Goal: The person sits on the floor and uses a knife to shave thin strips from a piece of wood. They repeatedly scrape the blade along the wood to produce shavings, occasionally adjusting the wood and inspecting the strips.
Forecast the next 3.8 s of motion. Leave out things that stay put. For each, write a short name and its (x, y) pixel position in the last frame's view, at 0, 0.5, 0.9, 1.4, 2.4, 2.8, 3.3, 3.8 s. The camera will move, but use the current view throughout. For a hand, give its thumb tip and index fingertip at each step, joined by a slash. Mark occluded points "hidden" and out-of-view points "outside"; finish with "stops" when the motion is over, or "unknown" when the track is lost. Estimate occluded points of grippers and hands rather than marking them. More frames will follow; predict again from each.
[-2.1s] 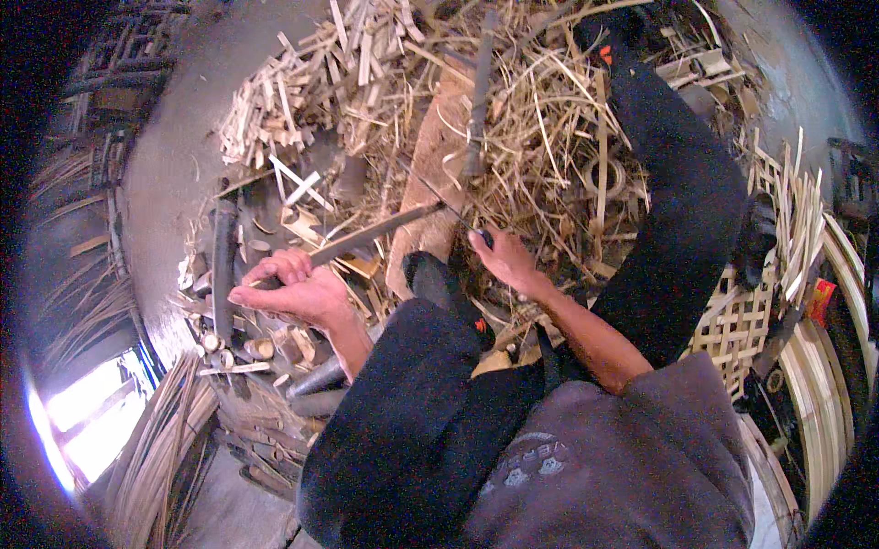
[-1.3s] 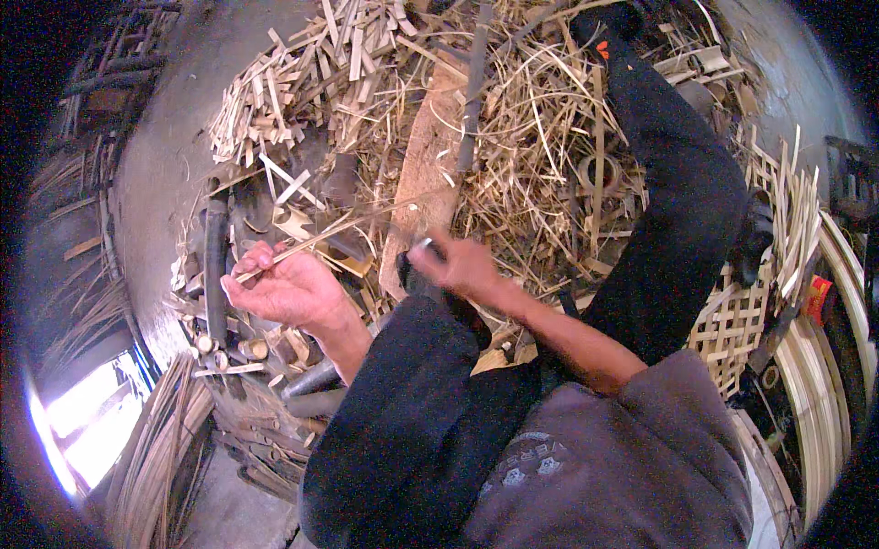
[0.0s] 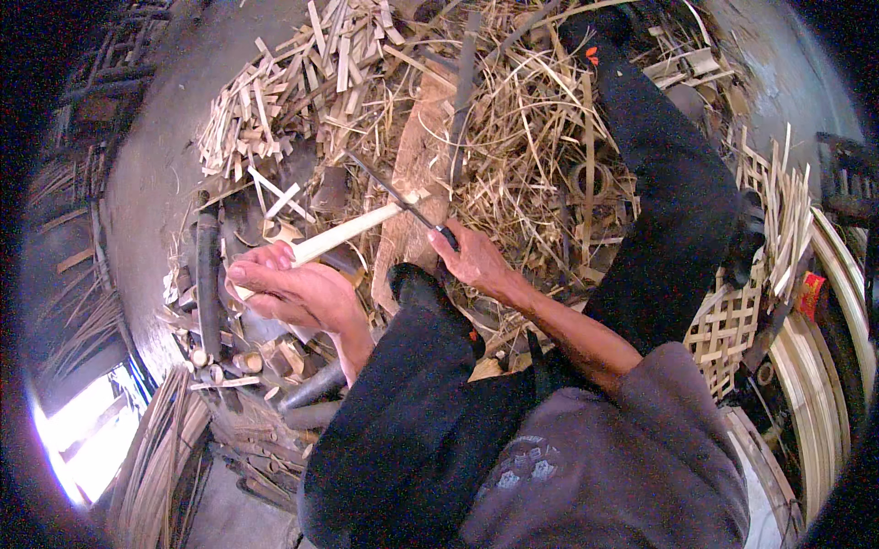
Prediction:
large knife with black handle: (404, 203) (373, 235) (416, 203) (344, 240) (378, 216) (444, 200) (444, 190) (352, 157)
flat bamboo strip: (336, 236) (339, 236) (333, 220) (353, 221) (362, 235) (343, 254) (315, 248) (360, 211)
left hand: (228, 274)/(263, 270) (243, 268)/(272, 261) (223, 249)/(263, 247) (219, 270)/(265, 269) (236, 290)/(286, 278) (228, 334)/(266, 288) (250, 273)/(253, 247) (336, 217)/(382, 202)
right hand: (429, 244)/(444, 241) (417, 266)/(420, 259) (436, 241)/(447, 246) (422, 255)/(432, 244) (439, 243)/(449, 238) (473, 227)/(481, 224) (468, 229)/(471, 234) (433, 263)/(420, 230)

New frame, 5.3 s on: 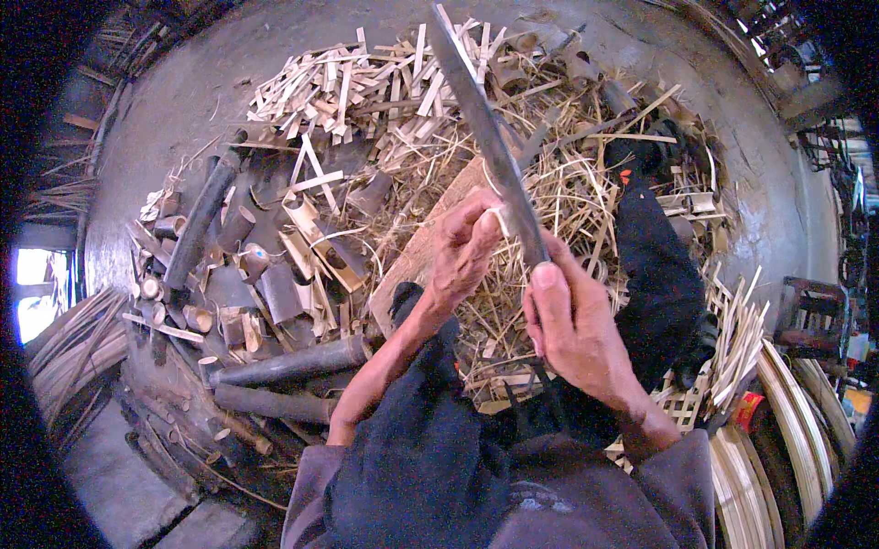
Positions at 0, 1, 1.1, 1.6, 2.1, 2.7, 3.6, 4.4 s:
large knife with black handle: (500, 165) (384, 229) (373, 225) (419, 236) (441, 226) (451, 227) (545, 164) (510, 173)
flat bamboo strip: (503, 220) (418, 263) (434, 251) (380, 221) (391, 211) (394, 212) (428, 174) (498, 215)
left hand: (496, 213)/(507, 218) (399, 266)/(402, 266) (389, 263)/(387, 275) (270, 211)/(296, 226) (286, 178)/(296, 204) (306, 173)/(313, 201) (430, 155)/(436, 148) (488, 209)/(502, 215)
right hand: (535, 265)/(521, 230) (450, 300)/(455, 280) (437, 299)/(446, 288) (440, 289)/(449, 269) (447, 256)/(450, 259) (464, 258)/(469, 262) (551, 271)/(557, 219) (556, 241)/(530, 296)

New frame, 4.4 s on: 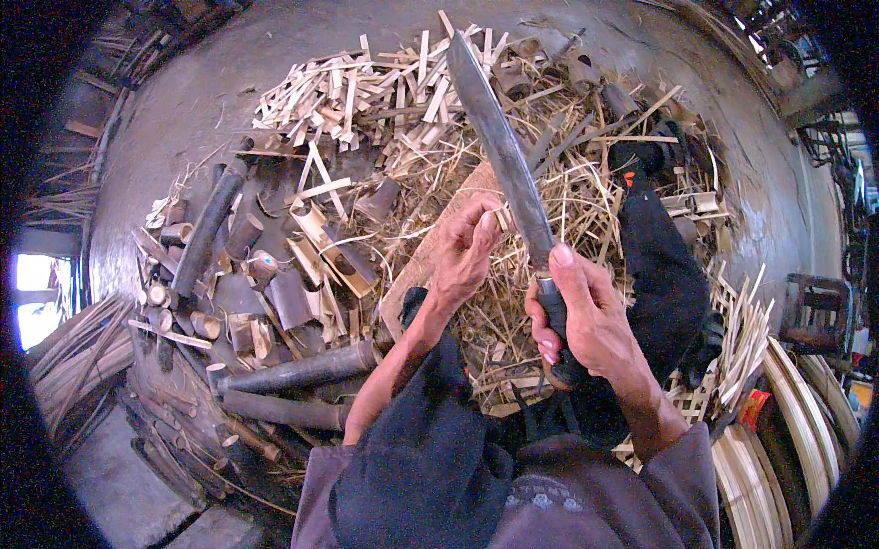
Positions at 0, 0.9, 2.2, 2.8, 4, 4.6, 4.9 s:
large knife with black handle: (514, 178) (511, 189) (470, 173) (484, 152) (542, 178) (513, 201) (487, 197)
flat bamboo strip: (503, 220) (502, 224) (474, 216) (497, 203) (519, 190) (543, 196) (521, 182)
pale thin bamboo slat: hidden hidden hidden hidden hidden (578, 161) (549, 148)
left hand: (493, 214)/(507, 220) (497, 216)/(512, 220) (472, 240)/(465, 215) (415, 267)/(398, 239) (565, 155)/(560, 138) (558, 170)/(544, 159) (558, 138)/(540, 126)
right hand: (560, 243)/(537, 298) (555, 256)/(525, 285) (537, 256)/(516, 214) (549, 244)/(530, 212) (534, 208)/(534, 200) (516, 233)/(515, 217) (492, 236)/(495, 237)

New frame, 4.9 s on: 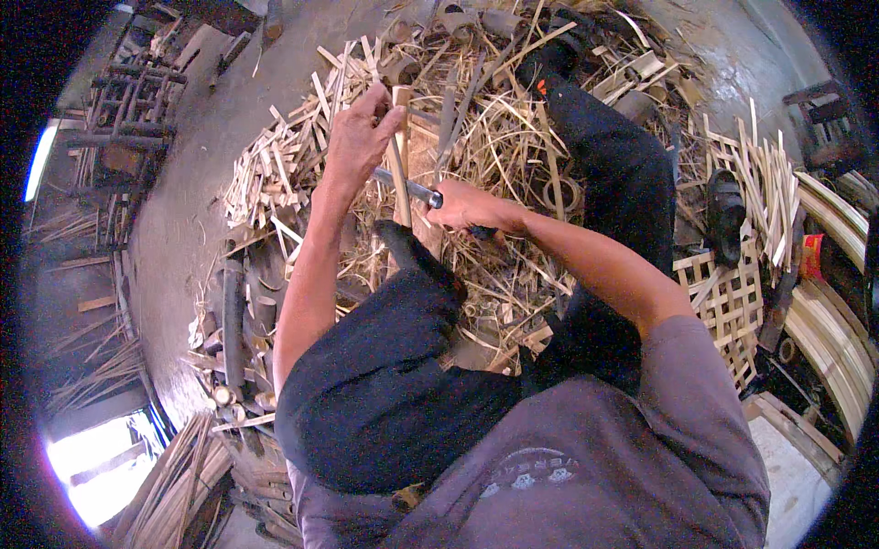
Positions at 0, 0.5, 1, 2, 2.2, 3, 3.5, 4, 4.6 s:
large knife with black handle: (408, 188) (414, 199) (414, 209) (411, 211) (393, 225) (363, 161) (410, 235) (413, 231) (434, 192)
flat bamboo strip: (397, 167) (391, 181) (389, 183) (376, 184) (351, 203) (334, 211) (334, 208) (364, 153) (322, 256)
pale thin bamboo slat: (402, 124) (405, 134) (406, 131) (395, 133) (352, 159) (360, 163) (359, 150) (379, 113) (447, 140)
left hand: (402, 111)/(385, 112) (387, 126)/(374, 130) (379, 142)/(365, 148) (354, 128)/(346, 137) (310, 138)/(311, 154) (264, 184)/(292, 196) (277, 154)/(297, 162) (376, 141)/(385, 154) (308, 236)/(320, 230)
right hand: (429, 218)/(437, 216) (435, 219)/(443, 214) (440, 228)/(449, 222) (442, 233)/(448, 223) (428, 250)/(430, 237) (387, 198)/(397, 214) (421, 247)/(438, 254) (439, 250)/(449, 242) (458, 236)/(473, 225)

